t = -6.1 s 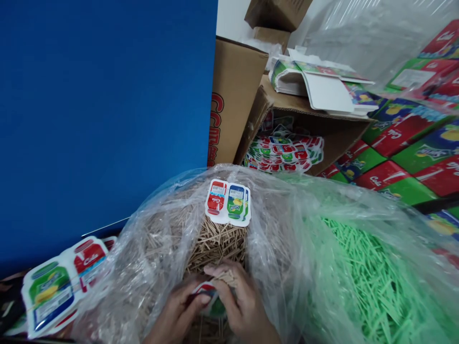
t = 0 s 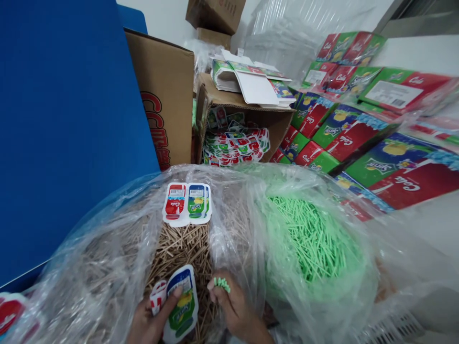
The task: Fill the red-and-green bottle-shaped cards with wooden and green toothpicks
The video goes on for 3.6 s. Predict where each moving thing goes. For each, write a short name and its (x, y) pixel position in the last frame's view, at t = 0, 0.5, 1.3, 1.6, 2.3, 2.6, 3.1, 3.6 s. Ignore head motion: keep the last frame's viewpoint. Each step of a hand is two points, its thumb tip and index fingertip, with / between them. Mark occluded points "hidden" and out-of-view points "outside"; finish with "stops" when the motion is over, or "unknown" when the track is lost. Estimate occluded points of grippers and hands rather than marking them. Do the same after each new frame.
red-and-green bottle-shaped card: (176, 303) (184, 303) (195, 310) (192, 313) (183, 310) (150, 273) (122, 230) (123, 230)
bunch of green toothpicks: (222, 285) (221, 283) (212, 275) (212, 273) hidden hidden hidden hidden
left hand: (185, 288)/(181, 294) (189, 289)/(181, 305) (198, 305)/(203, 295) (197, 311)/(195, 305) (183, 310)/(179, 306) (117, 290)/(127, 276) (101, 225)/(91, 214) (172, 195)/(167, 193)
right hand: (219, 286)/(208, 291) (217, 285)/(206, 290) (205, 270)/(192, 279) (201, 277)/(189, 286) (192, 305)/(193, 276) (162, 266)/(162, 263) (139, 222)/(136, 203) (167, 304)/(158, 300)

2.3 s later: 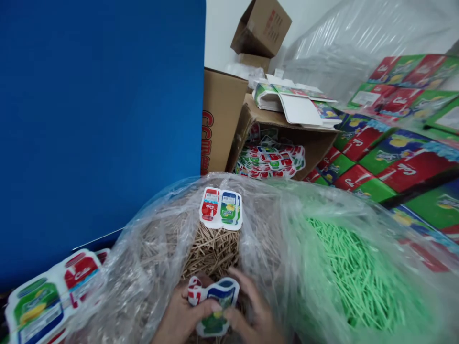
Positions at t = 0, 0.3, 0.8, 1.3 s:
red-and-green bottle-shaped card: (213, 305) (189, 261) (166, 219) (167, 219)
left hand: (219, 301)/(213, 299) (174, 265)/(177, 257) (156, 211)/(149, 200) (208, 197)/(203, 194)
right hand: (228, 300)/(227, 274) (203, 257)/(201, 254) (182, 214)/(181, 198) (203, 293)/(194, 288)

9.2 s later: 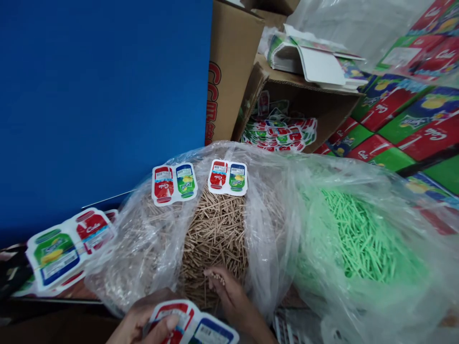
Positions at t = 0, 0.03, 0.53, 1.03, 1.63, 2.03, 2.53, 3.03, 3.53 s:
red-and-green bottle-shaped card: hidden hidden hidden (194, 283) (190, 280) (198, 291) (214, 298) (211, 302) (208, 290)
bunch of wooden toothpicks: (218, 279) (219, 279) (234, 267) (237, 265) (237, 266) (240, 263) (236, 257) (225, 261) (221, 268)
right hand: (216, 279)/(203, 275) (217, 278)/(204, 275) (231, 267)/(218, 262) (234, 265)/(221, 262) (234, 267)/(221, 263) (240, 265)/(228, 258) (236, 248)/(229, 246) (224, 254)/(212, 261) (221, 273)/(213, 252)

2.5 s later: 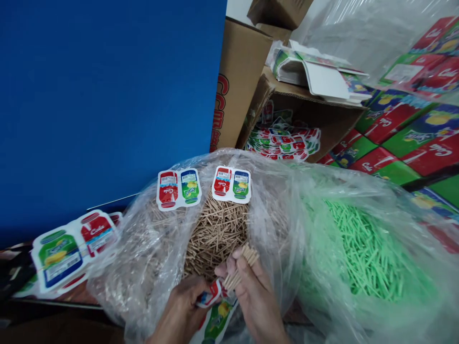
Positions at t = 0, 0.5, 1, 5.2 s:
red-and-green bottle-shaped card: (215, 309) (212, 313) (211, 300) hidden
bunch of wooden toothpicks: (240, 268) (229, 271) (225, 278) hidden
left hand: (215, 291)/(207, 304) (216, 299)/(209, 305) (214, 300)/(225, 289) unknown
right hand: (241, 258)/(233, 255) (229, 264)/(215, 270) (225, 284)/(217, 261) (394, 229)/(383, 235)

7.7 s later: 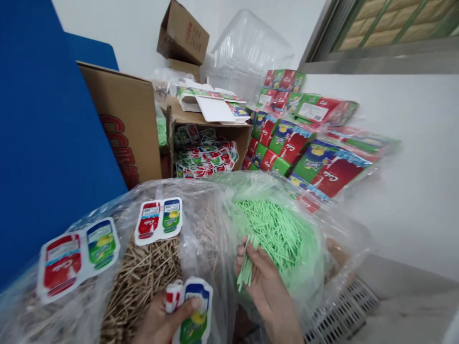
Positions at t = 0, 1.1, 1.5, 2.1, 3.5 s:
red-and-green bottle-shaped card: (190, 310) (202, 298) (192, 312) (170, 319) (151, 310)
bunch of green toothpicks: (247, 263) (219, 267) (211, 267) (189, 305) hidden
left hand: (203, 298)/(193, 308) (204, 301)/(207, 302) (202, 301)/(203, 300) (180, 302)/(186, 301) (139, 324)/(147, 310)
right hand: (248, 245)/(243, 240) (215, 247)/(216, 251) (206, 259)/(199, 267) (193, 314)/(193, 284) (185, 290)/(176, 297)

